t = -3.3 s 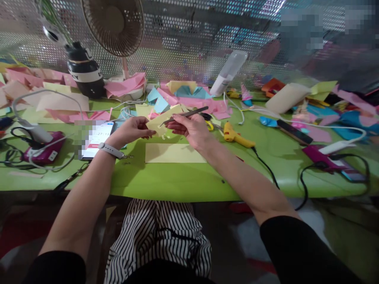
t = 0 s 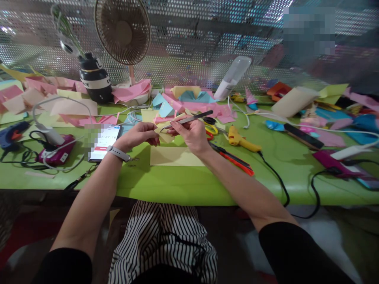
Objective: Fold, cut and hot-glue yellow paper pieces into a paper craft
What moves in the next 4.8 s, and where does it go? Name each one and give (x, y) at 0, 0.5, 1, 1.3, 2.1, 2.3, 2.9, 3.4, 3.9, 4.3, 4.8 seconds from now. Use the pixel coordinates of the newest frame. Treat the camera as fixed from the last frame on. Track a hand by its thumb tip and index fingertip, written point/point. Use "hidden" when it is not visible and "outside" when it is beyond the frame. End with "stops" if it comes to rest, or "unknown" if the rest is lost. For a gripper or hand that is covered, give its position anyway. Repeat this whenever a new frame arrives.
left hand: (159, 137)/(158, 137) (161, 137)/(159, 136) (162, 136)/(158, 136) (162, 138)/(159, 139) (162, 141)/(159, 142) (163, 141)/(159, 142) (164, 145)/(160, 144) (161, 135)/(159, 144) (160, 136)/(159, 144) (159, 139)/(159, 143) (159, 140)/(159, 142)
right hand: (170, 122)/(171, 122) (171, 121)/(173, 123) (172, 120)/(173, 123) (171, 122)/(172, 123) (170, 125)/(173, 126) (171, 125)/(172, 125) (168, 130)/(171, 128) stops

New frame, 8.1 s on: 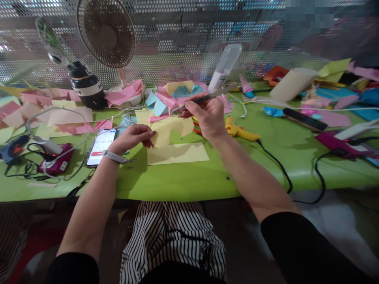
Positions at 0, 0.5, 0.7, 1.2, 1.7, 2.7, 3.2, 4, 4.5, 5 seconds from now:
folded yellow paper: (168, 129) (157, 116) (155, 115) (157, 115) (160, 120) (164, 127) (163, 131) (165, 131) (164, 130) (163, 126)
metal tweezers: (199, 99) (223, 92) (199, 143) (198, 147) stops
yellow hot glue gun: (239, 131) (239, 131) (239, 131) (235, 129) (251, 108) (169, 143) (167, 145) (170, 143) (170, 144) (202, 119)
left hand: (158, 135)/(152, 141) (136, 109)/(140, 126) (136, 111)/(139, 125) (133, 118)/(137, 123) (143, 130)/(144, 130) (143, 116)/(147, 135) (145, 116)/(148, 135) (145, 117)/(149, 135) (146, 117)/(149, 135) (146, 131)/(147, 134)
right hand: (184, 101)/(186, 102) (196, 103)/(195, 101) (194, 137)/(183, 138) (238, 138)/(237, 133) (242, 112)/(244, 114) (170, 155)/(183, 149) (168, 157)/(182, 150) (169, 155)/(180, 150) (169, 155)/(182, 152) (196, 129)/(206, 129)

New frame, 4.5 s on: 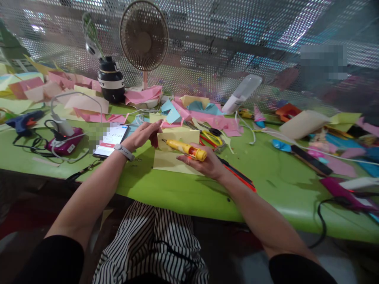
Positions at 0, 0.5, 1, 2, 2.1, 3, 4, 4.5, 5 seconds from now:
folded yellow paper: (178, 136) (177, 131) (180, 122) (187, 121) (187, 121) (179, 132) (172, 123) (174, 126) (175, 129)
yellow hot glue gun: (186, 149) (219, 134) (234, 149) (234, 147) (234, 147) (234, 147) (231, 150) (231, 149) (265, 138)
left hand: (164, 119)/(161, 137) (160, 132)/(160, 136) (168, 137)/(166, 135) (174, 143)/(170, 146) (174, 143)/(170, 146) (167, 143)/(161, 137) (159, 132)/(157, 123) (159, 136)/(158, 126) (160, 140)/(159, 130)
right hand: (178, 161)/(191, 160) (209, 142)/(218, 144) (225, 154)/(234, 154) (173, 137)/(173, 138) (173, 137)/(173, 139) (201, 141)/(203, 143) (232, 162)/(233, 152) (234, 158)/(238, 146) (250, 142)/(251, 145)

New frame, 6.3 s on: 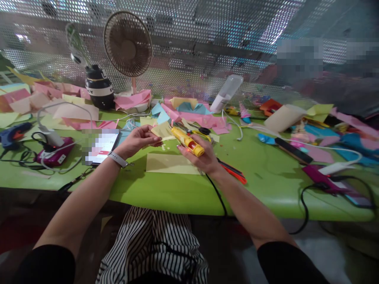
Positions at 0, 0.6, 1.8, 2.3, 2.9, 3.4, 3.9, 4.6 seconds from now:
folded yellow paper: (162, 131) (167, 135) (173, 138) (172, 137) stops
yellow hot glue gun: (187, 140) (200, 132) (182, 153) stops
thin yellow paper strip: (155, 136) (164, 178) stops
left hand: (160, 140)/(155, 135) (158, 147)/(153, 138) (158, 152)/(153, 139) stops
right hand: (178, 148)/(188, 148) (186, 140)/(190, 143) (170, 161)/(178, 163) (169, 160)/(180, 163) (169, 160)/(181, 164) (169, 160)/(182, 164) (169, 161)/(183, 165) (170, 161)/(185, 165)

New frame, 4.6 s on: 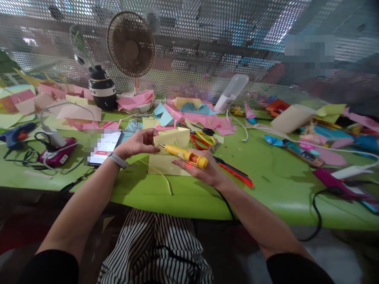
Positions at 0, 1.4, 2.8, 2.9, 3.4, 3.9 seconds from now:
folded yellow paper: (172, 138) (173, 137) (164, 126) (164, 125) (162, 126) (163, 132)
yellow hot glue gun: (185, 155) hidden (240, 150) stops
pink paper piece: (214, 122) (214, 122) (214, 122) (214, 122) (215, 116) (222, 86)
left hand: (161, 153)/(156, 140) (160, 152)/(155, 139) (154, 134)/(151, 124) (154, 134)/(152, 125) (153, 135)/(150, 128) (154, 142)/(150, 135)

